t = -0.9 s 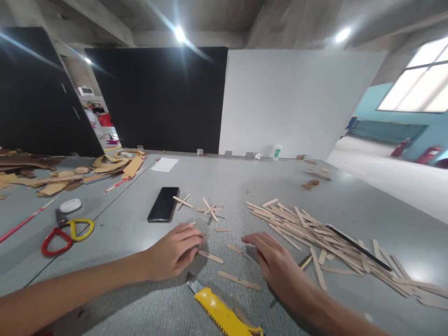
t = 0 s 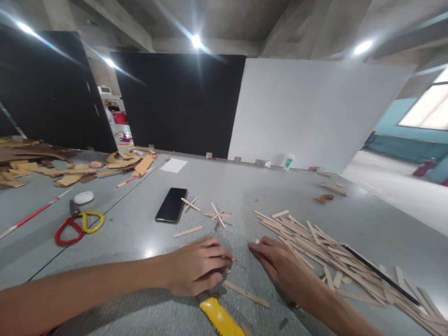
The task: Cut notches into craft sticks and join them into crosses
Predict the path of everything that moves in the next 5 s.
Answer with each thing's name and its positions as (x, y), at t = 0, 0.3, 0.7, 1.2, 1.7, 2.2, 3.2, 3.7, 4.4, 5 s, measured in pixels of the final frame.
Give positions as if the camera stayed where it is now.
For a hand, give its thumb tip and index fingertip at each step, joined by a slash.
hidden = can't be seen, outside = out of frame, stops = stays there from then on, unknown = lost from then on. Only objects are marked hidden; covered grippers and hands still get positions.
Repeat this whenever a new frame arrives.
slim black and gold craft knife: (294, 301) (298, 303) (303, 297) (308, 290) (314, 283) (316, 281) (309, 285) (310, 282) (300, 282) (299, 285)
slotted craft stick: hidden hidden (223, 269) hidden hidden hidden (203, 294) stops
short craft stick piece: (256, 243) (253, 247) (248, 253) (242, 261) (240, 263) (240, 264) (235, 278) (246, 270) (233, 277) (232, 282)
short thin craft stick piece: (232, 260) (232, 260) (232, 260) (233, 259) (232, 260) (232, 261) (227, 278) (230, 264) (227, 276) (226, 280)
left hand: (222, 279)/(237, 273) (222, 280)/(238, 273) (221, 269)/(236, 263) (221, 274)/(236, 267) (220, 274)/(236, 268) (220, 273)/(234, 271) (223, 286)/(222, 282) (221, 263)/(222, 269) (224, 274)/(224, 278) (224, 280)/(221, 283)
right hand: (257, 250)/(248, 255) (261, 250)/(252, 253) (254, 252)/(251, 258) (250, 262)/(241, 268) (253, 268)/(235, 264) (252, 272)/(235, 270) (247, 285)/(237, 288) (253, 268)/(245, 275) (244, 279)/(236, 285) (240, 284)/(233, 293)

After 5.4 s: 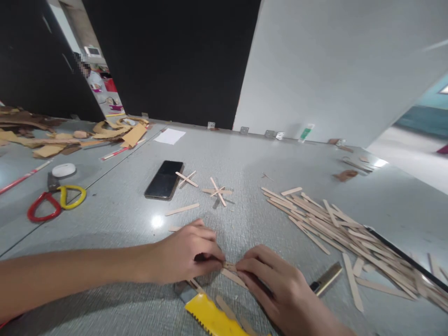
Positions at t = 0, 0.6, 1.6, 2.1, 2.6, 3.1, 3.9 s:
slim black and gold craft knife: (322, 283) (326, 292) (325, 289) (322, 288) (325, 289) (319, 281) (312, 292)
short craft stick piece: (233, 268) (233, 269) (233, 270) (231, 270) (234, 273) (248, 273) (256, 273)
left hand: (222, 265)/(224, 268) (222, 266)/(222, 270) (222, 267)/(219, 271) (221, 266)/(218, 271) (219, 266)/(218, 274) stops
right hand: (240, 273)/(233, 282) (242, 270)/(235, 281) (241, 268)/(239, 278) (240, 268)/(235, 278) (240, 273)/(233, 279) (258, 269)/(255, 277) (330, 246)/(328, 235)

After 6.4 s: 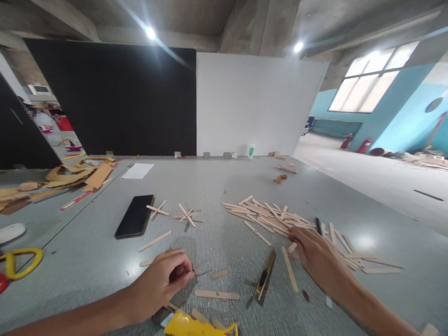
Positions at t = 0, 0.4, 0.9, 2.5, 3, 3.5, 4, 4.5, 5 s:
slim black and gold craft knife: (265, 275) (265, 275) (265, 275) (265, 275) (265, 275) (267, 269) (281, 249) (275, 245) (279, 243)
short thin craft stick piece: (200, 273) (200, 273) (199, 273) (171, 255) (171, 255) (192, 261) (191, 258) (185, 260) (185, 260)
left hand: (191, 272)/(185, 281) (191, 271)/(185, 280) (190, 272)/(186, 280) (175, 238)/(172, 247) (163, 227)/(164, 232) (186, 259)/(190, 265) (184, 255)/(192, 259) (164, 242)/(164, 219) (171, 244)/(177, 229)
right hand: (296, 241)/(285, 240) (302, 243)/(292, 238) (297, 242)/(293, 246) (293, 240)/(290, 241) unknown

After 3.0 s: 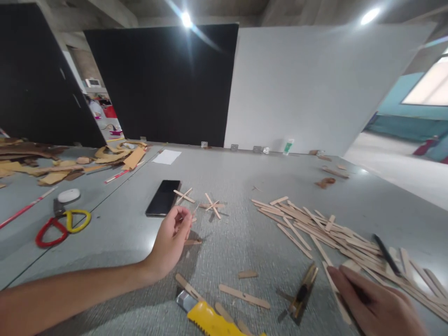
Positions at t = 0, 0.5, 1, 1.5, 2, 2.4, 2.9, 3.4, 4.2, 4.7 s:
yellow utility knife: (211, 320) (211, 320) (211, 320) (211, 320) (211, 320) outside outside hidden hidden hidden
slim black and gold craft knife: (304, 292) (306, 287) (328, 268) (325, 263) (332, 261) stops
notched craft stick: (244, 297) (244, 297) (244, 297) (244, 297) (244, 297) (244, 297) (244, 297) (243, 265) (247, 248) (247, 248)
slotted craft stick: (188, 287) (188, 287) (188, 287) (188, 287) (188, 287) (229, 323) (230, 324) (225, 297) (224, 293) (225, 285)
marked craft stick: (224, 313) (224, 313) (224, 313) (224, 313) (224, 313) (224, 313) outside (257, 278) (257, 266) (260, 281)
short craft stick piece: (248, 274) (248, 274) (248, 274) (248, 274) (248, 274) (244, 268) (246, 243) stops
short thin craft stick piece: (194, 242) (217, 255) stops
left hand: (191, 214)/(191, 220) (212, 252)/(216, 259) (211, 247)/(218, 253) (192, 229)/(194, 207) (198, 233)/(205, 219) outside (222, 330)/(228, 325) (220, 295)/(217, 302) (219, 296)/(216, 299) (224, 277)/(237, 276)

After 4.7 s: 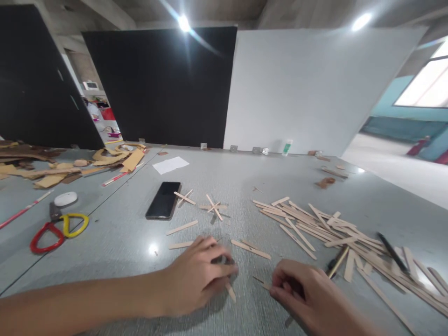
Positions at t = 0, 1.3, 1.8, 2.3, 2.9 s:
slotted craft stick: (230, 290) (246, 295) stops
marked craft stick: (265, 285) (249, 298) stops
left hand: (229, 282)/(241, 280) (237, 306)/(241, 299) stops
right hand: (271, 283)/(277, 296) (255, 296)/(246, 300) unknown

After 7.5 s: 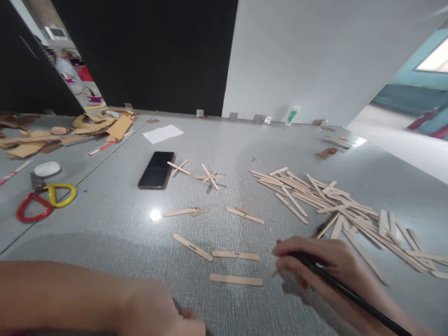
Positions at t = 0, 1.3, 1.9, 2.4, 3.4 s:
black pen: (346, 293) (329, 262) (309, 291) (311, 295) (307, 283)
left hand: (190, 271)/(192, 261) (234, 308)/(237, 284) (232, 305)/(229, 293) (228, 301)/(229, 287) (225, 314)/(239, 287)
right hand: (274, 253)/(278, 264) (285, 242)/(273, 262) (238, 267)/(256, 288) (233, 271)/(256, 287) (239, 262)/(259, 288)

